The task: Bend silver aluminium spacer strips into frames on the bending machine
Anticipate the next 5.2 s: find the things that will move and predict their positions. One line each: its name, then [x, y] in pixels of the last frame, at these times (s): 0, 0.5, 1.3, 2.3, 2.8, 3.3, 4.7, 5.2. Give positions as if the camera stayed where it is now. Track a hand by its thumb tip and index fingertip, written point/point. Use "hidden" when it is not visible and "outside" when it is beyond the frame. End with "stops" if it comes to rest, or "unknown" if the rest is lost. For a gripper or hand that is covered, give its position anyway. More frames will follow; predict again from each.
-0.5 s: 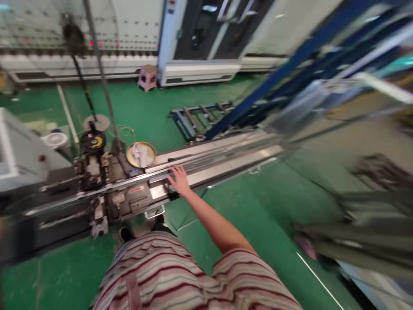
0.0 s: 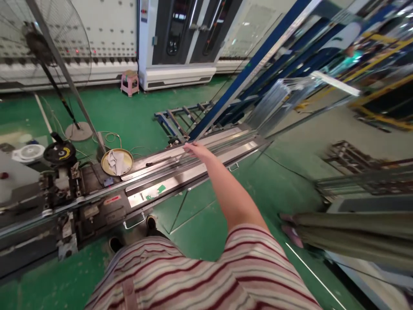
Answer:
bent silver aluminium spacer frame: [191, 146] [151, 167] [42, 208] [122, 192] [180, 169] [143, 184] [157, 163] [98, 194]
right hand: [185, 143]/[183, 147] [145, 171]/[143, 174] [33, 223]/[35, 226] [190, 137]/[190, 123] unknown

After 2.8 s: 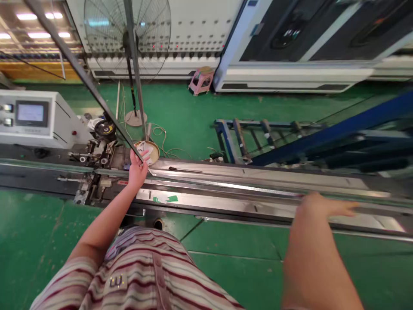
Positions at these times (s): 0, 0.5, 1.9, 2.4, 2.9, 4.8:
bent silver aluminium spacer frame: [187, 180] [150, 177] [169, 164] [111, 166] [63, 162] [151, 178]
left hand: [147, 160]/[133, 146] [109, 160]/[97, 144] unknown

